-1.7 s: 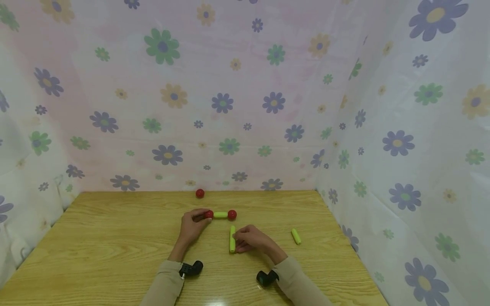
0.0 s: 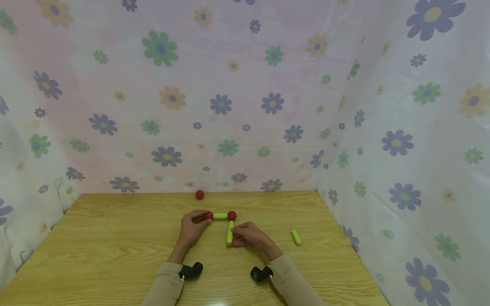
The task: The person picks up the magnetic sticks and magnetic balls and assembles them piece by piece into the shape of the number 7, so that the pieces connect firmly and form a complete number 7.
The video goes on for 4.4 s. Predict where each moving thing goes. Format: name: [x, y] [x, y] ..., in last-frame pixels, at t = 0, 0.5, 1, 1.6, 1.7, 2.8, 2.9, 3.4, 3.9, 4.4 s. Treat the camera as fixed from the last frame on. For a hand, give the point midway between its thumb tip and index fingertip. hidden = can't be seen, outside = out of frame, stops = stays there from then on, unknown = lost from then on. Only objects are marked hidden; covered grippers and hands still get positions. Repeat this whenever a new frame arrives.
right hand: [234, 234] [233, 232] [233, 231] [234, 232] [234, 232] [235, 234] [236, 233] [237, 235] [243, 236] [259, 225]

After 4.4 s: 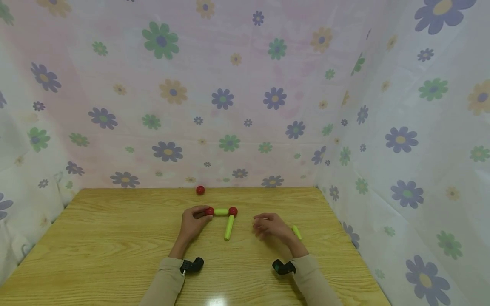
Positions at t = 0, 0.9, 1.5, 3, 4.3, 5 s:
short yellow-green magnetic stick: [297, 232] [297, 232] [297, 232] [294, 235] [273, 241] [249, 253]
right hand: [260, 220] [300, 213] [304, 224] [300, 229] [276, 240] [251, 252]

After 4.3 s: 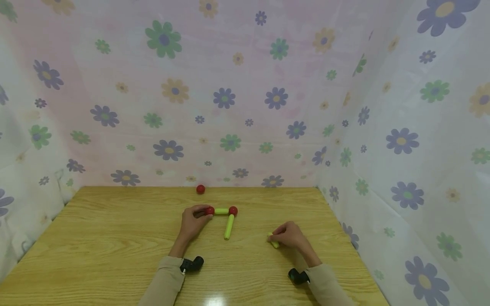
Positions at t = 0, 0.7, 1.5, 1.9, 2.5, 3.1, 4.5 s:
short yellow-green magnetic stick: [273, 241] [248, 252] [231, 254] [228, 252] [226, 250] [226, 248] [229, 252]
right hand: [276, 240] [251, 252] [233, 252] [231, 249] [230, 248] stops

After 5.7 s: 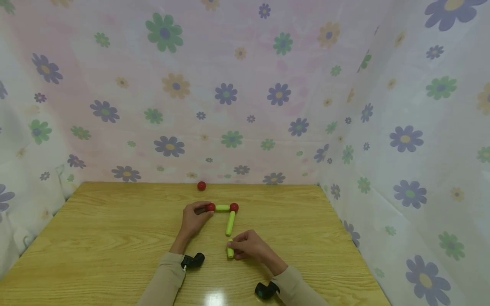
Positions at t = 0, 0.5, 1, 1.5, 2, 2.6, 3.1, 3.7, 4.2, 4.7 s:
short yellow-green magnetic stick: [230, 249] [229, 247] [228, 244] [228, 243] [226, 242] [226, 241] [229, 239] stops
left hand: [216, 208] [216, 208] [216, 208] [216, 208] [216, 208] [214, 206] [213, 205] [205, 201] [201, 186] [209, 188]

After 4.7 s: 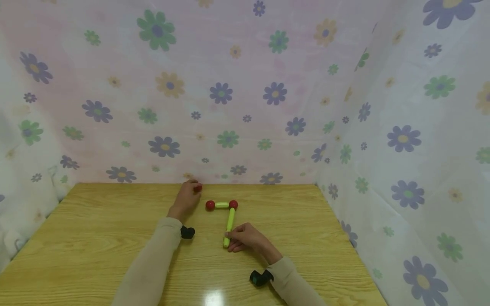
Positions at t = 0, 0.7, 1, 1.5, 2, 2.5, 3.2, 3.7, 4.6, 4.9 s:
short yellow-green magnetic stick: [227, 240] [227, 240] [229, 240] [228, 239] [224, 236] [222, 233] stops
red magnetic ball: [198, 187] [193, 199] [187, 210] [188, 225] [193, 223] [202, 231] [209, 239] [211, 242] [215, 243] [215, 243]
left hand: [205, 188] [199, 197] [194, 209] [195, 225] [199, 223] [209, 230] [215, 238] [218, 243] [221, 245] [221, 246]
right hand: [230, 240] [230, 239] [232, 240] [231, 240] [228, 236] [225, 233] stops

